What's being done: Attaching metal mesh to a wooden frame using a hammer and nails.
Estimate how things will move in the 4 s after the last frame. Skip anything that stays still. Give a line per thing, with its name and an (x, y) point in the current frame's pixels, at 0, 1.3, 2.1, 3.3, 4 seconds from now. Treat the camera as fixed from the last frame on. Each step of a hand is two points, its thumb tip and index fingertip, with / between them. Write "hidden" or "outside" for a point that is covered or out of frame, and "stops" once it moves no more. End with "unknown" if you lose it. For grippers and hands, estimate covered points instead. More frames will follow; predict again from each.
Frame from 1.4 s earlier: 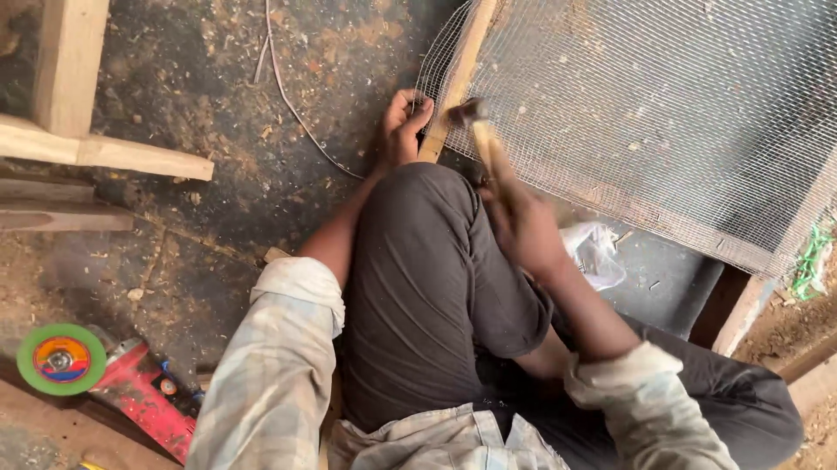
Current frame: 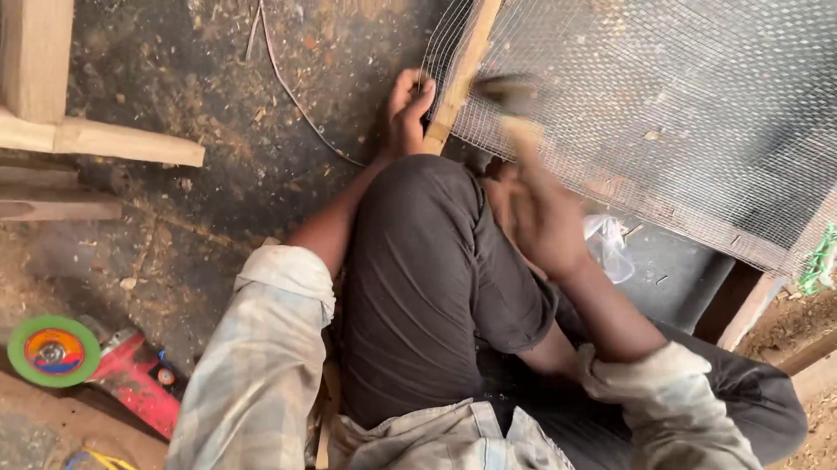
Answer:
hammer with wooden handle: (524, 141) (713, 336) (663, 394) stops
wooden frame with metal mesh: (641, 94) (641, 94) (641, 94) outside outside
left hand: (431, 83)/(434, 79) (445, 92)/(413, 56) (415, 294)/(368, 264) (394, 196)/(381, 154) (328, 197)/(275, 148)
right hand: (523, 175)/(559, 123) (704, 354)/(714, 328) (686, 319)/(703, 321) (755, 386)/(747, 389) (776, 407)/(732, 394)

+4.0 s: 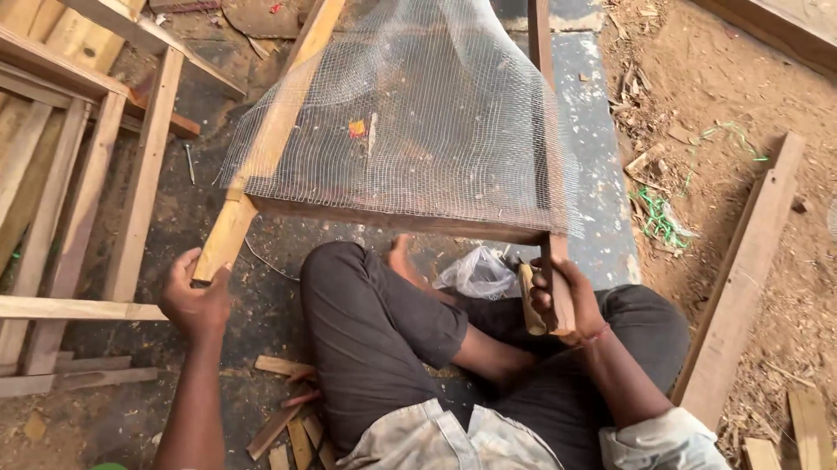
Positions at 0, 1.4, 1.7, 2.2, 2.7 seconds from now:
wooden frame with metal mesh: (412, 117) (587, 148) (587, 150) (501, 141) (545, 154)
left hand: (226, 266)/(195, 251) (389, 14)/outside (385, 43)/outside (262, 191)/(231, 179) (291, 158)/(257, 142)
right hand: (558, 258)/(534, 269) (586, 355)/(544, 347) (596, 362)/(554, 362) (622, 367)/(585, 372) (647, 421)/(604, 415)

